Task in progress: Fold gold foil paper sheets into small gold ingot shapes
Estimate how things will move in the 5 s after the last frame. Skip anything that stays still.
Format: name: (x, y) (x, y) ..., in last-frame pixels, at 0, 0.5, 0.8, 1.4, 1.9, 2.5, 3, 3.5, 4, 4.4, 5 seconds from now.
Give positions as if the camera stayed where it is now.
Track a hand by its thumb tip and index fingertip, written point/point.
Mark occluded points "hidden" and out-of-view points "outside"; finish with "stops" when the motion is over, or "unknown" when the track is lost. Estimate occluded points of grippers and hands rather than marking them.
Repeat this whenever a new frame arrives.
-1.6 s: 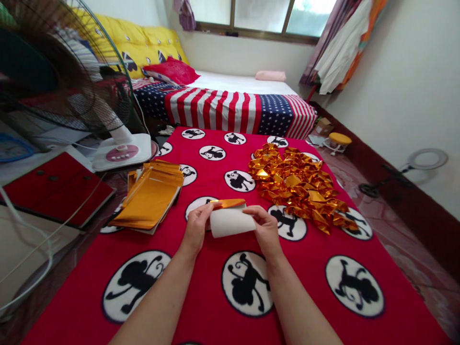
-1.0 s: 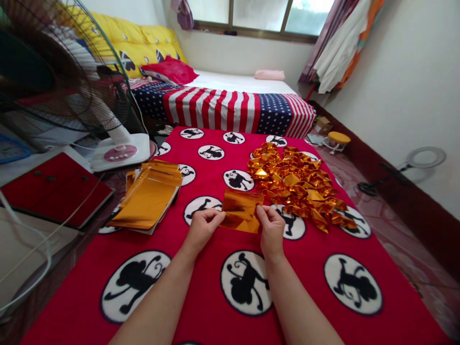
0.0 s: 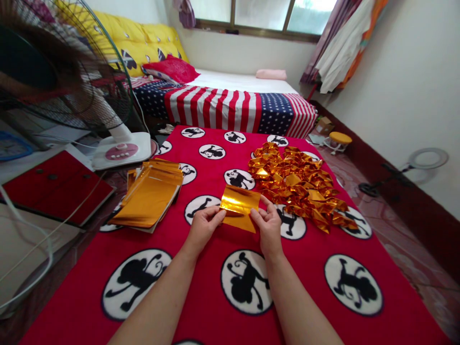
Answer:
gold foil paper sheet with white back: (239, 209) (240, 218) (240, 214) (235, 219) (239, 224) (234, 222) (232, 224) (231, 227) (231, 223) stops
left hand: (227, 212)/(227, 217) (230, 216)/(230, 220) (225, 210)/(223, 202) (223, 216)/(226, 208) (222, 209)/(223, 201) (226, 215)/(226, 217) (229, 220)/(228, 211) (231, 223)/(231, 213) (230, 217)/(230, 213) (230, 216)/(229, 217) (228, 215)/(224, 212)
right hand: (252, 209)/(260, 195) (251, 211)/(261, 193) (253, 209)/(261, 196) (265, 206)/(258, 201) (249, 211)/(254, 211) (248, 215)/(252, 210) (239, 222)/(240, 209) (237, 224)/(237, 212) (239, 218)/(237, 214) (242, 216)/(244, 215) (246, 212)/(250, 213)

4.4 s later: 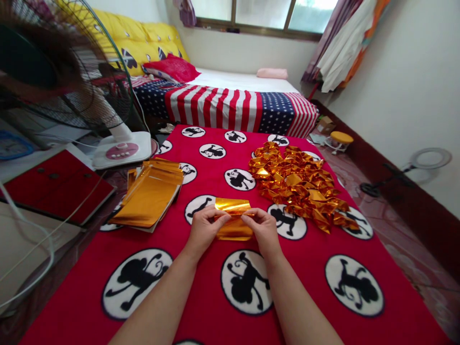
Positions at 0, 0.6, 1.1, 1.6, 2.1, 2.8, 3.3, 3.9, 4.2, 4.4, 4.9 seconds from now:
left hand: (230, 216)/(229, 217) (228, 214)/(225, 211) (226, 214)/(223, 208) stops
right hand: (242, 216)/(244, 215) (247, 212)/(251, 213) (247, 212)/(251, 214) (247, 213)/(256, 210) (248, 213)/(256, 209) (247, 213)/(254, 209) stops

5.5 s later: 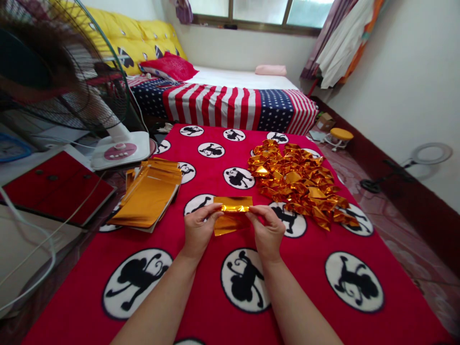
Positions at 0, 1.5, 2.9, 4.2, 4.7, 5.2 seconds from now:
gold foil paper sheet with white back: (233, 215) (232, 221) (230, 228) (233, 230) (233, 230) (229, 233)
left hand: (222, 211)/(221, 205) (220, 211)/(222, 212) (227, 214)/(226, 212) (227, 216)/(227, 219) stops

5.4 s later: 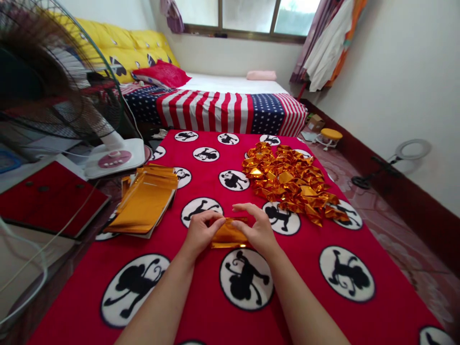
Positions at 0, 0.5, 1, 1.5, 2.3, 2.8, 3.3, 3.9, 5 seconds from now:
gold foil paper sheet with white back: (229, 233) (226, 237) (228, 236) (230, 234) (228, 236) (226, 245) (231, 235) (232, 236) (235, 233)
left hand: (225, 219)/(225, 222) (227, 220)/(227, 225) (226, 220)/(226, 224) (227, 220)/(226, 222) (228, 223)/(227, 223) (228, 229)/(227, 234) (222, 225)/(224, 228) (220, 222)/(222, 229) (221, 220)/(219, 224)
right hand: (232, 220)/(233, 208) (230, 221)/(230, 223) (233, 221)/(233, 224) (234, 220)/(235, 220) (238, 218)/(237, 222) (231, 223)/(231, 229) (242, 216)/(240, 221) (236, 223)/(237, 214) (245, 221)/(243, 220)

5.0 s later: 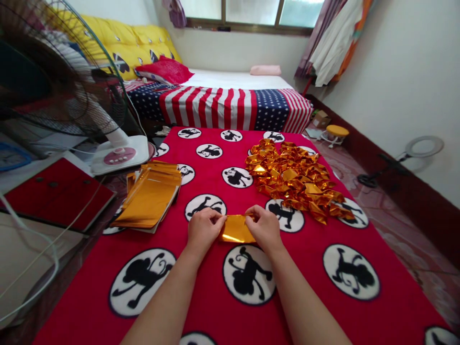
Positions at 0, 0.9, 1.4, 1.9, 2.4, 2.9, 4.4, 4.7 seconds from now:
left hand: (224, 216)/(222, 220) (246, 222)/(245, 212) (237, 240)/(235, 218) (229, 238)/(236, 217) (244, 237)/(248, 220) (222, 236)/(227, 219) (212, 230)/(218, 216) (203, 230)/(213, 215)
right hand: (249, 217)/(246, 216) (233, 236)/(223, 218) (240, 239)/(233, 219) (230, 237)/(226, 218) (252, 238)/(245, 220) (234, 238)/(239, 217) (247, 236)/(250, 215) (244, 243)/(245, 218)

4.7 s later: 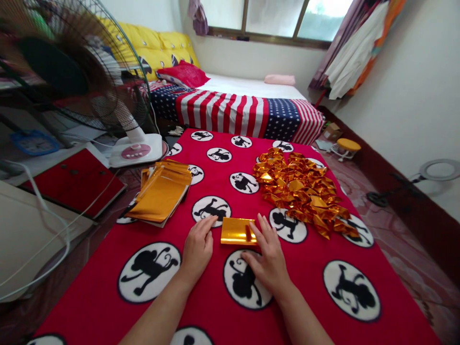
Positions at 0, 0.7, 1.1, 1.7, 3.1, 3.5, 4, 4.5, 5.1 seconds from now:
gold foil paper sheet with white back: (239, 231) (243, 221) (229, 230) (237, 233) (240, 231) stops
left hand: (209, 230)/(218, 217) (216, 227)/(215, 212) (221, 221)/(217, 208) (226, 221)/(224, 202) (236, 247)/(240, 238) (230, 234)/(232, 238) (226, 234)/(228, 230) (225, 233)/(228, 227) (224, 232)/(227, 225)
right hand: (246, 247)/(249, 223) (246, 229)/(245, 224) (240, 237)/(240, 230) (252, 222)/(258, 220) (257, 247)/(247, 243) (255, 235)/(251, 241) (257, 233)/(258, 239) stops

